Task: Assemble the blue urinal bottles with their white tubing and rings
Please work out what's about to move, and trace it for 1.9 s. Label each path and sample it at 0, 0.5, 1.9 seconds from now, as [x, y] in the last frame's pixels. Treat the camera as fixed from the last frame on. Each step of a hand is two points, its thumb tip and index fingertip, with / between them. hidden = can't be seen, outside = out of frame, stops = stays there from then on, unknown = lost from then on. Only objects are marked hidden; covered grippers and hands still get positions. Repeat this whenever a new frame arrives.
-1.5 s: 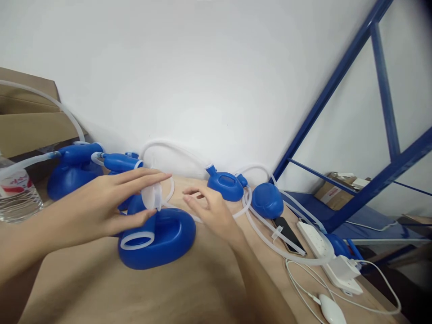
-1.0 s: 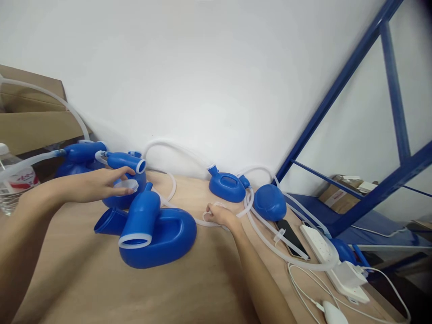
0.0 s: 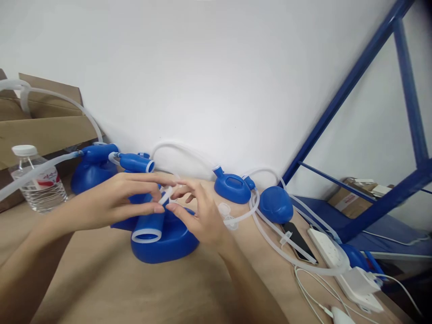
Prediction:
blue urinal bottle: [167, 239] [173, 247] [218, 272]
blue funnel cup with white rim: [150, 221] [150, 221] [215, 254]
white plastic ring: [165, 195] [126, 219] hidden
left hand: [160, 201]/[154, 207] [131, 222]/[128, 217] [168, 285]/[179, 275]
right hand: [169, 204]/[171, 184] [186, 230]/[186, 216] [230, 266]/[226, 247]

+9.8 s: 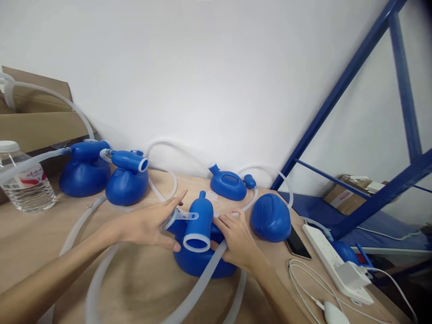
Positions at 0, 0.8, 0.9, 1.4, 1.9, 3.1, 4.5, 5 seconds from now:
blue urinal bottle: [204, 254] [205, 249] [205, 251] [200, 255] [201, 253] [206, 251] [197, 248] [197, 254]
white corrugated tube with cap and metal clip: [194, 295] [196, 277] [195, 281] [169, 307] [181, 316] [204, 289] [209, 291] [166, 317]
left hand: [173, 246]/[184, 193] [182, 235]/[195, 187] [184, 234]/[195, 187] [178, 216]/[196, 211] [184, 221]/[193, 217] [190, 221]/[190, 223] [185, 224]/[183, 228] [119, 221]/[104, 222]
right hand: [208, 239]/[205, 218] [214, 234]/[205, 219] [215, 234]/[205, 219] [210, 233]/[212, 201] [210, 251]/[219, 197] [214, 218]/[201, 196] [219, 218]/[208, 203] [221, 212]/[209, 197]

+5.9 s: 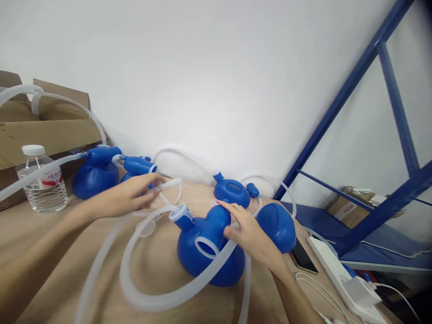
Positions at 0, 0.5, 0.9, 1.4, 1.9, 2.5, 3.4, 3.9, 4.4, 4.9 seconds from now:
blue funnel cup with white rim: [213, 230] [216, 232] [216, 232] [228, 224] [246, 221] [237, 217] [223, 217] [224, 220] [228, 206] [233, 197]
white corrugated tube with cap and metal clip: [169, 302] [210, 306] [190, 315] [177, 322] [111, 270] [97, 272] [92, 264] [97, 269] [81, 287] [144, 201]
left hand: [159, 193]/[165, 190] [186, 200]/[190, 201] [185, 200]/[188, 202] [187, 198]/[186, 203] [192, 208]/[197, 201] [189, 204]/[195, 199] [186, 217]/[173, 229] [196, 224]/[181, 233] [186, 196]/[187, 182] [187, 187]/[195, 187]
right hand: [215, 228]/[215, 200] [212, 264]/[212, 198] [213, 281]/[202, 222] [255, 255]/[227, 205] [275, 247]/[236, 204] [244, 240]/[244, 208] [238, 224]/[226, 228] [237, 227]/[222, 231] [233, 217]/[224, 204] [232, 212]/[233, 192]

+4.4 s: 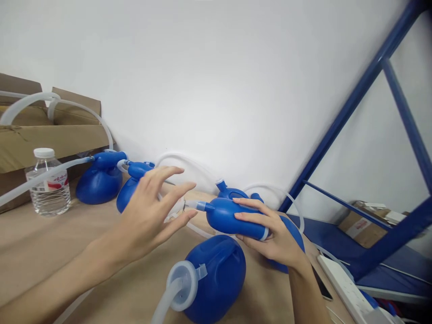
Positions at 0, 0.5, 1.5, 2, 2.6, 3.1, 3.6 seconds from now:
blue funnel cup with white rim: [234, 218] [242, 210] [229, 212] [227, 214] [230, 212] [227, 213] [225, 212]
white corrugated tube with cap and metal clip: [76, 303] [149, 209] [141, 213] [139, 213] [144, 212] [143, 214] [147, 210]
left hand: [191, 206]/[193, 191] [192, 195]/[199, 195] [196, 201]/[184, 237] [193, 203]/[172, 238] [190, 203]/[177, 222] [192, 205]/[177, 227] [189, 203]/[179, 216]
right hand: [239, 231]/[230, 216] [239, 224]/[241, 203] [233, 227]/[226, 214] [235, 225]/[221, 223] [236, 224]/[221, 224] [233, 226]/[217, 224] [234, 225]/[214, 227]

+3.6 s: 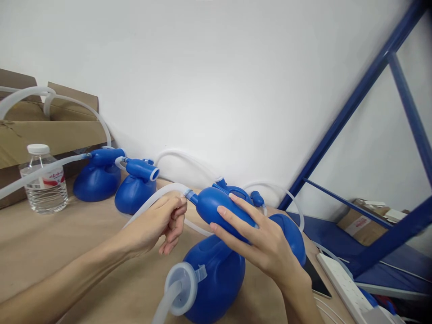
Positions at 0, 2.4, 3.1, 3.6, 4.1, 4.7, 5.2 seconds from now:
blue urinal bottle: [215, 277] [244, 214] [192, 205] [200, 213] stops
blue funnel cup with white rim: [224, 211] [305, 203] [197, 187] [201, 186] stops
translucent round lid with strap: hidden [140, 236] [146, 232] [178, 215] [187, 206] [174, 208] [191, 233]
white corrugated tube with cap and metal clip: [142, 208] [126, 192] [139, 142] [139, 154] stops
blue urinal bottle: [290, 238] [290, 238] [290, 238] [290, 238] [290, 245] [272, 271] [276, 314]
white corrugated tube with cap: [278, 185] [278, 185] [278, 185] [278, 185] [273, 179] [251, 150] [238, 182]
left hand: [187, 201]/[177, 214] [163, 153]/[181, 160] [161, 232]/[161, 226] [176, 225]/[189, 206] [191, 211]/[191, 198] [175, 215]/[177, 205] [189, 241]/[200, 219]
right hand: [233, 223]/[212, 225] [268, 204]/[266, 197] [199, 196]/[210, 188] [213, 201]/[221, 189] [276, 223]/[284, 209] [255, 270]/[241, 236] [244, 304]/[230, 274]

